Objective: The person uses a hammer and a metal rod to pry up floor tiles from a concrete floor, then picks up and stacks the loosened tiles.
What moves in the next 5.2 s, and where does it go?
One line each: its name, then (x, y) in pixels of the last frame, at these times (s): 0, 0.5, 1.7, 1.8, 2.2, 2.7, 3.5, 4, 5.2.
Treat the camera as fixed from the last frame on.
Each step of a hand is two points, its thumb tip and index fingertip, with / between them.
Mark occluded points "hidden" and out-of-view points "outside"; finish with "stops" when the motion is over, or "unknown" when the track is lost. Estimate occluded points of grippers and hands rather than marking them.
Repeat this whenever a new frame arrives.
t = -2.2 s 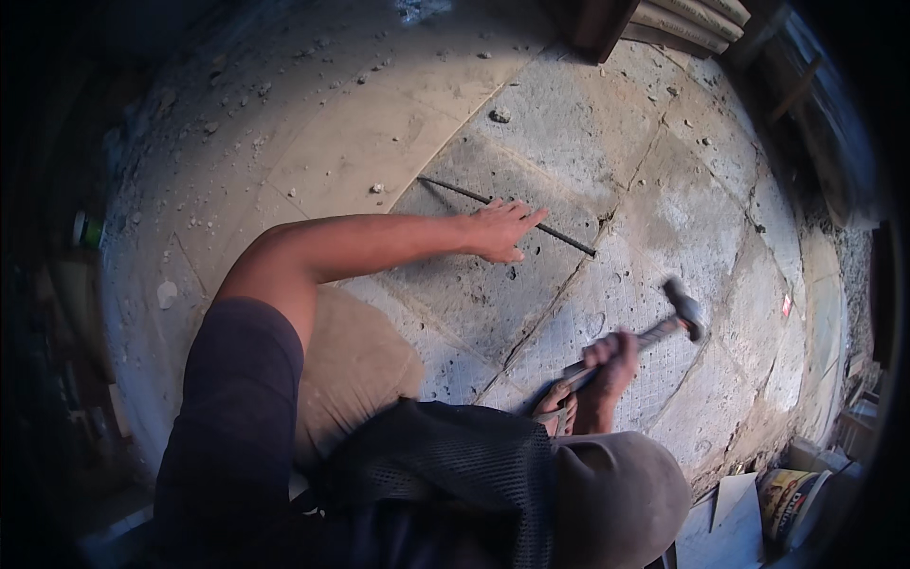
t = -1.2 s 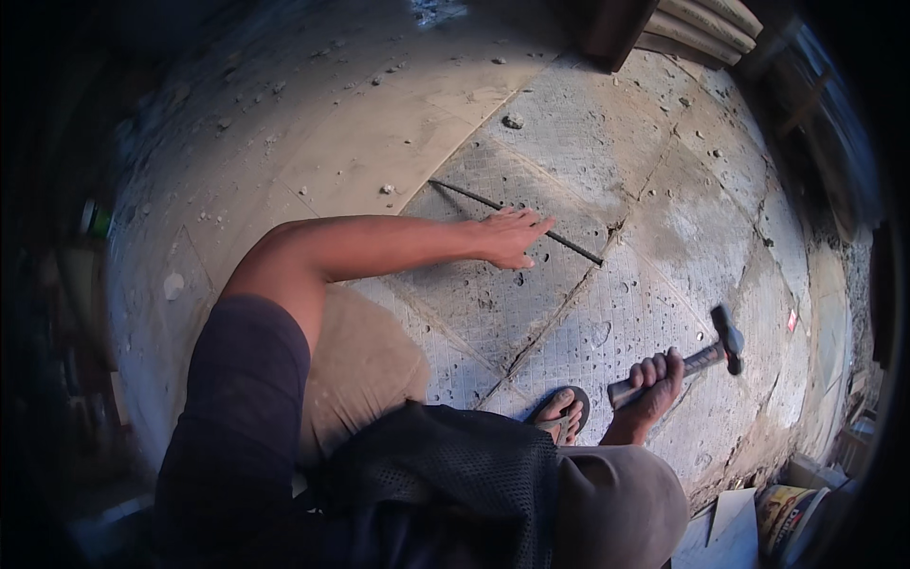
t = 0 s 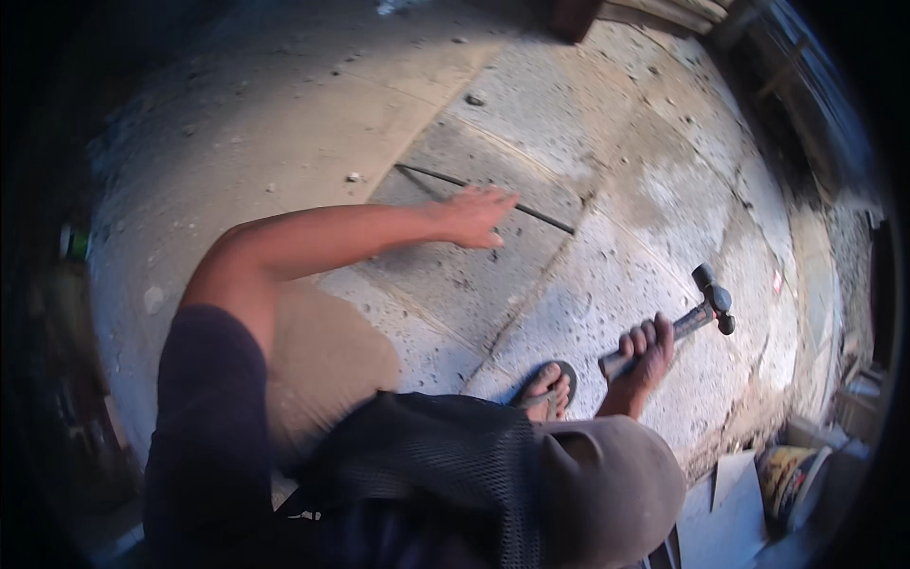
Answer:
ball-peen hammer: (678, 329) (635, 320) (607, 305) (635, 309) (593, 302) (629, 288) (635, 311) (613, 304) (604, 305)
metal rod: (486, 195) (486, 195) (484, 195) (489, 193) (489, 196) (486, 195) (489, 196) (486, 186) (564, 249)
left hand: (498, 240)/(514, 193) (500, 237)/(514, 192) (506, 248)/(520, 199) (507, 247)/(521, 199) (505, 247)/(522, 202) (501, 249)/(517, 202) (484, 217)/(499, 190) (518, 201)/(489, 194) (459, 156)/(443, 129)
right hand: (661, 314)/(655, 330) (622, 320)/(621, 328) (597, 303)/(600, 317) (622, 303)/(623, 319) (590, 296)/(592, 312) (594, 302)/(600, 311) (618, 323)/(620, 333) (601, 327)/(613, 330) (546, 265)/(543, 275)

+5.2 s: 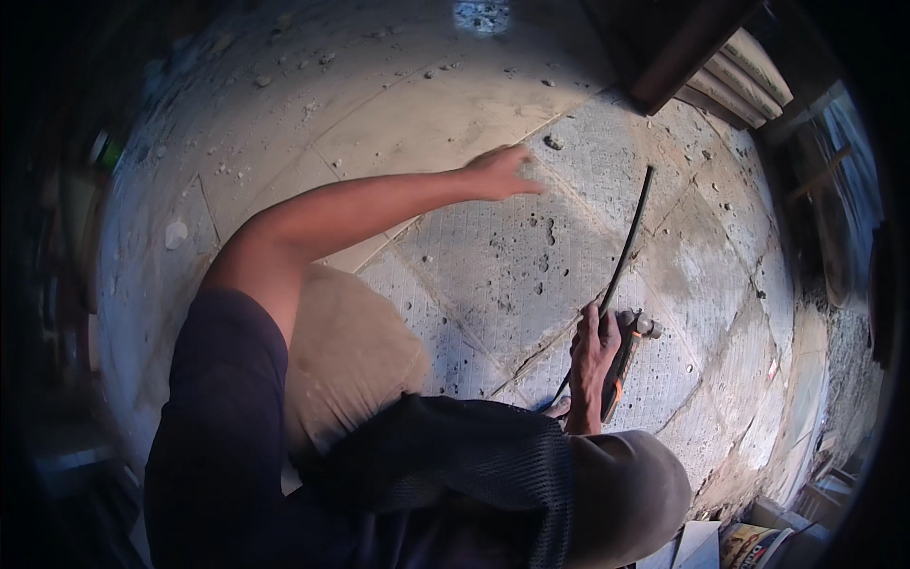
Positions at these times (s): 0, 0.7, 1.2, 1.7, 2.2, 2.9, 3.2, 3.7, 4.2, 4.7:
metal rod: (609, 296) (562, 309) (553, 320) (549, 314) (572, 244) (516, 257) (522, 282) (500, 256) (508, 245) (541, 232)
left hand: (539, 191)/(525, 161) (458, 198)/(472, 163) (441, 199)/(473, 155) (443, 199)/(477, 153) (586, 216)/(577, 240) (547, 316)/(548, 302) (502, 229)/(505, 208) (443, 180)/(439, 162) (459, 179)/(456, 157) (439, 205)/(441, 164)
right hand: (590, 306)/(585, 314) (549, 328)/(546, 339) (541, 334)/(538, 345) (541, 334)/(538, 345) (554, 272)/(549, 275) (560, 319)/(564, 314) (551, 327)/(550, 312) (529, 300)/(527, 285) (532, 278)/(531, 269) (554, 240)/(549, 240)

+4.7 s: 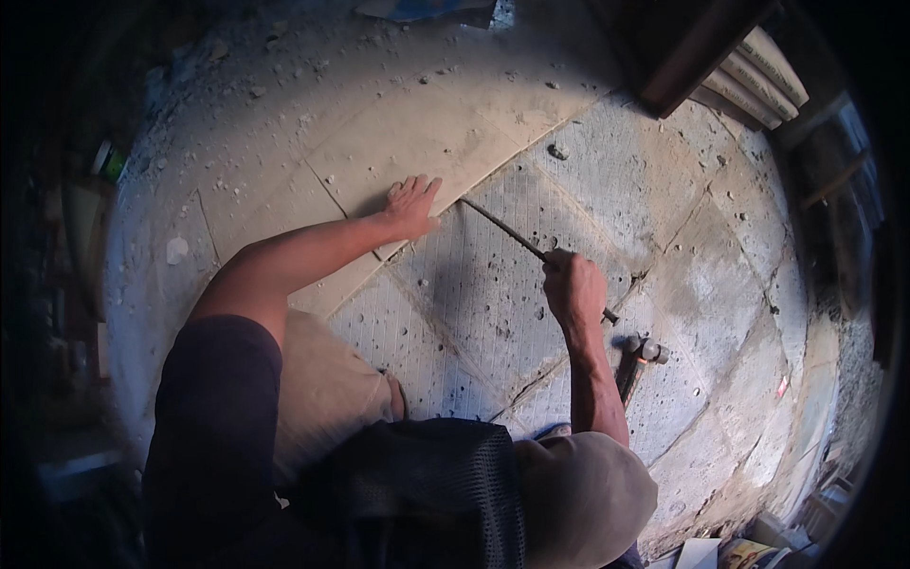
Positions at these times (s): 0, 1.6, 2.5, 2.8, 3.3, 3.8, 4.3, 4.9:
metal rod: (542, 256) (553, 289) outside outside outside outside outside outside
square beige floor tile: (412, 154) (369, 83) (723, 468) outside outside outside outside outside
left hand: (436, 222)/(438, 178) (363, 65)/(354, 55) unknown
right hand: (556, 265)/(551, 264) (577, 343)/(579, 335) outside outside outside outside outside outside

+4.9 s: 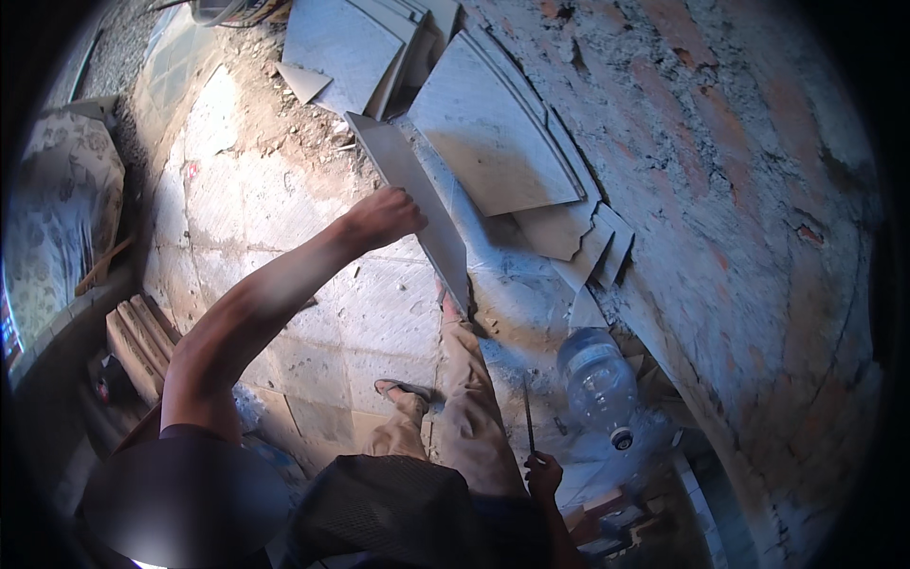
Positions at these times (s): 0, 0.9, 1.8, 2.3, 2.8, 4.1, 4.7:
metal rod: (529, 424) (521, 424) (440, 362) (385, 461) (413, 492) (453, 480) (539, 499)
square beige floor tile: (419, 203) (482, 162) (492, 152) stops
square beige floor tile: (371, 447) (371, 447) (371, 447) (371, 447) (371, 447) (398, 475) (410, 499)
left hand: (406, 222)/(407, 222) (510, 168)/(510, 166) (474, 382)/(476, 369) (387, 463)/(388, 458) (399, 485)/(410, 485) (447, 479)/(451, 477) (534, 500)/(545, 498)
right hand: (530, 457)/(533, 454) (521, 461)/(523, 458) (495, 392)/(499, 386) (351, 462)/(346, 445) (360, 421)/(359, 408) (383, 463)/(384, 454) (411, 486)/(409, 481)

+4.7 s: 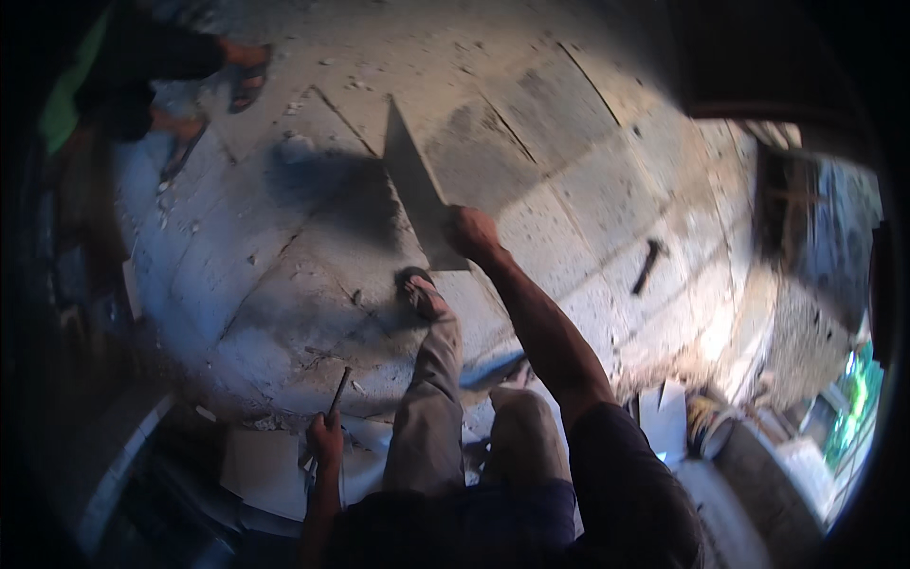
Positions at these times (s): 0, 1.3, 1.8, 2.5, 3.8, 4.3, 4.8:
metal rod: (331, 414) (385, 401) (367, 415) hidden (359, 367) (504, 196) (545, 119)
square beige floor tile: (422, 199) (603, 449) (579, 445) (582, 450) (599, 442) (599, 442) hidden
left hand: (335, 411)/(330, 420) (386, 418)/(362, 418) (377, 424)/(357, 415) (354, 418)/(340, 414) (372, 363)/(367, 360) (520, 200)/(513, 194) (558, 129)/(555, 122)
right hand: (446, 226)/(451, 223) (593, 466)/(593, 462) (565, 470)/(560, 476) (558, 479)/(553, 479) (572, 365)/(564, 364) (579, 334)/(574, 338) (633, 258)/(647, 273)

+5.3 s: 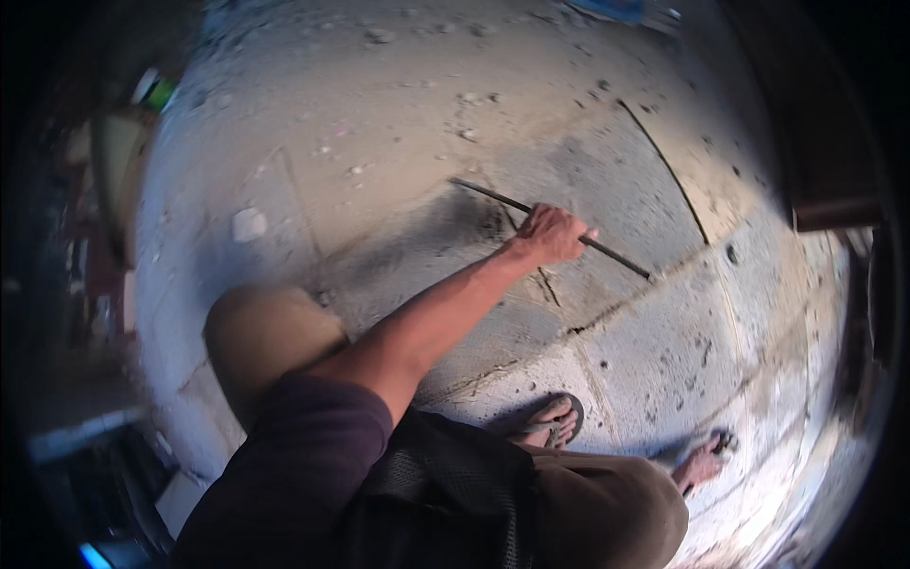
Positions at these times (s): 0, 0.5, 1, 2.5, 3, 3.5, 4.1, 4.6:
ball-peen hammer: (714, 454) (681, 431) (639, 385) (610, 383) (610, 383) (615, 380) (618, 387) (621, 387)
metal rod: (555, 225) (518, 229) (538, 229) (532, 237) stops
left hand: (594, 244)/(582, 246) (547, 237)/(536, 236) (571, 243)/(556, 241) (559, 255)/(551, 253) (564, 254)/(543, 256) (558, 254)/(549, 252) (551, 254)/(548, 252) (541, 257)/(544, 251)
right hand: (715, 438)/(731, 455) (691, 418)/(680, 426) (642, 384)/(628, 392) (628, 370)/(610, 380) (627, 366)/(612, 380) (623, 364)/(615, 380) stops

